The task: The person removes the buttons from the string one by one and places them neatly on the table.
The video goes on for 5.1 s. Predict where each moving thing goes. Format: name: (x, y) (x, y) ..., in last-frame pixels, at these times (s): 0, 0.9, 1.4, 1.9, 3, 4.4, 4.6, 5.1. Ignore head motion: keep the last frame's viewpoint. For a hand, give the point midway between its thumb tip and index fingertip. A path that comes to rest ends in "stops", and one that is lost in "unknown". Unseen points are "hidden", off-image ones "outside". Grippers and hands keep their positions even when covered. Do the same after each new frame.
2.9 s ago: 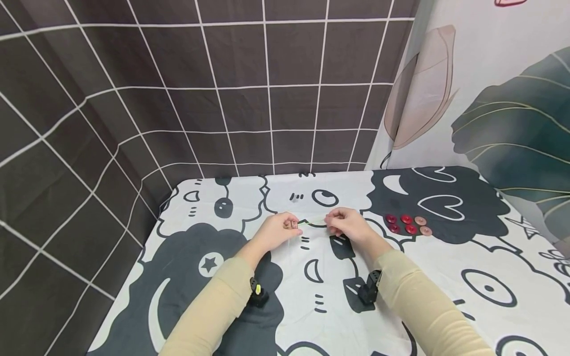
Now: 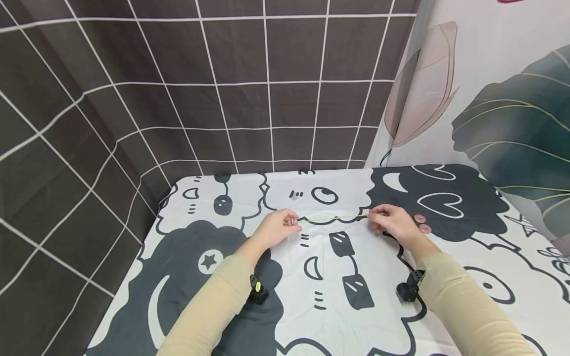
thin green string with threaded buttons: (330, 219) (335, 219) (334, 229) (334, 230) (335, 229) (323, 230) (318, 229) (301, 223)
pink button: (369, 216) (389, 217) (397, 222) (398, 229) (395, 236) hidden (396, 236) (396, 236)
right hand: (374, 215) (395, 215) (402, 221) (403, 230) (401, 238) (347, 220) (333, 219) (310, 224)

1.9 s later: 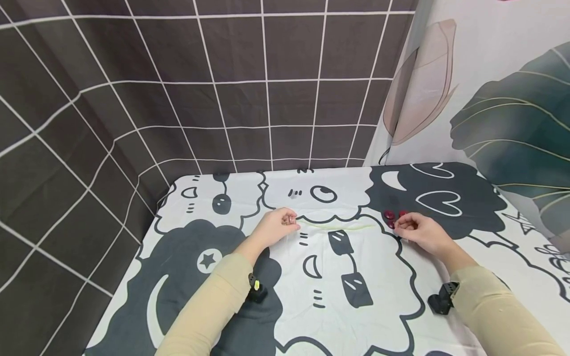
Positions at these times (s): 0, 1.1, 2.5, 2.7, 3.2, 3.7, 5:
thin green string with threaded buttons: (333, 228) (334, 228) (322, 228) (317, 228) (299, 222) (292, 220) (294, 223)
right hand: (401, 229) (399, 237) (345, 218) (332, 218) (309, 222) (300, 221) (303, 226)

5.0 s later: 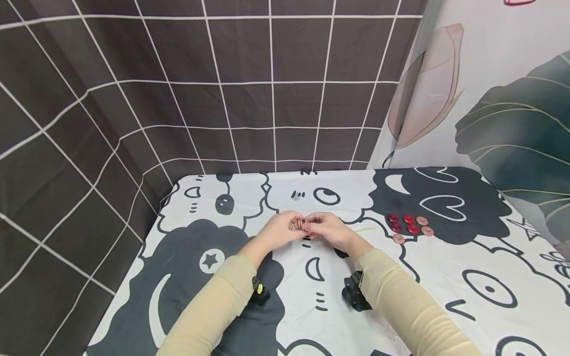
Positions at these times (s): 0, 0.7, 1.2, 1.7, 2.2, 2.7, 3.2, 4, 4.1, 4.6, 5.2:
thin green string with threaded buttons: (297, 224) (302, 225) (310, 224) (314, 223) (316, 223) (323, 222) (326, 220) (334, 221) (334, 220) (337, 222) (336, 232)
pink button: (302, 224) (308, 226) (322, 224) (332, 224) (335, 223) (350, 219) (356, 218) (374, 218) (375, 218) (387, 220) (400, 224)
right hand: (306, 227) (311, 226) (325, 227) (335, 226) (339, 224) (353, 221) (360, 220) (378, 220) (380, 220) (390, 221) (406, 225)

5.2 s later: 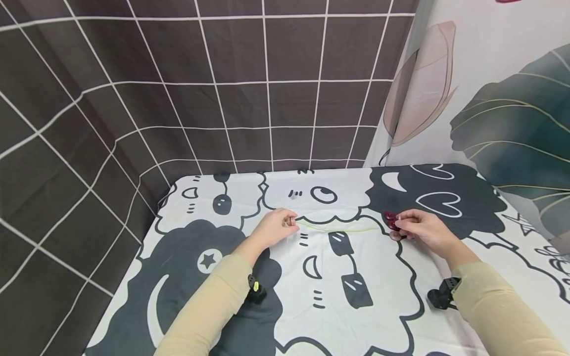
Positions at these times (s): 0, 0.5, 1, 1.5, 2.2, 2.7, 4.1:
thin green string with threaded buttons: (333, 230) (334, 230) (334, 231) (334, 230) (333, 230) (333, 230) (301, 224)
pink button: (396, 222) (410, 226) (412, 236) (412, 237) hidden hidden (413, 237)
right hand: (403, 222) (414, 227) (416, 237) (417, 239) (404, 229) (372, 220) (310, 220)

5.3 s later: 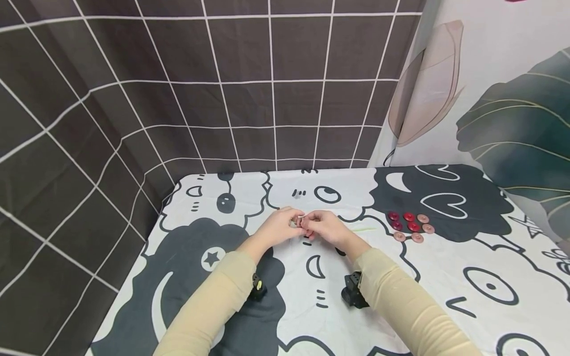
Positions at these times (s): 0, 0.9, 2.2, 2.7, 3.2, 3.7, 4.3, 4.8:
thin green string with threaded buttons: (297, 222) (308, 219) (320, 220) (325, 221) (333, 220) (337, 219) (340, 220) (338, 232)
pink button: (303, 222) (318, 220) (343, 219) (356, 218) (370, 216) (383, 218) (395, 217) (415, 221)
right hand: (306, 225) (321, 224) (347, 222) (360, 220) (374, 220) (388, 220) (401, 218) (421, 219)

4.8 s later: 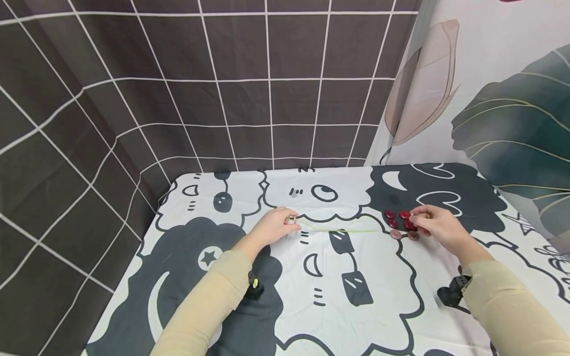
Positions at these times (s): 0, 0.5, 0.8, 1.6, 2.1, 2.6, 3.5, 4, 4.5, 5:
thin green string with threaded buttons: (335, 230) (335, 230) (336, 229) (336, 229) (335, 230) (334, 229) (320, 227) (311, 225) (296, 220) (291, 219)
pink button: (411, 219) (428, 229) (429, 235) stops
right hand: (417, 217) (433, 230) (434, 235) (434, 242) (427, 233) (382, 220) (340, 219) (323, 217) (305, 219) (298, 219)

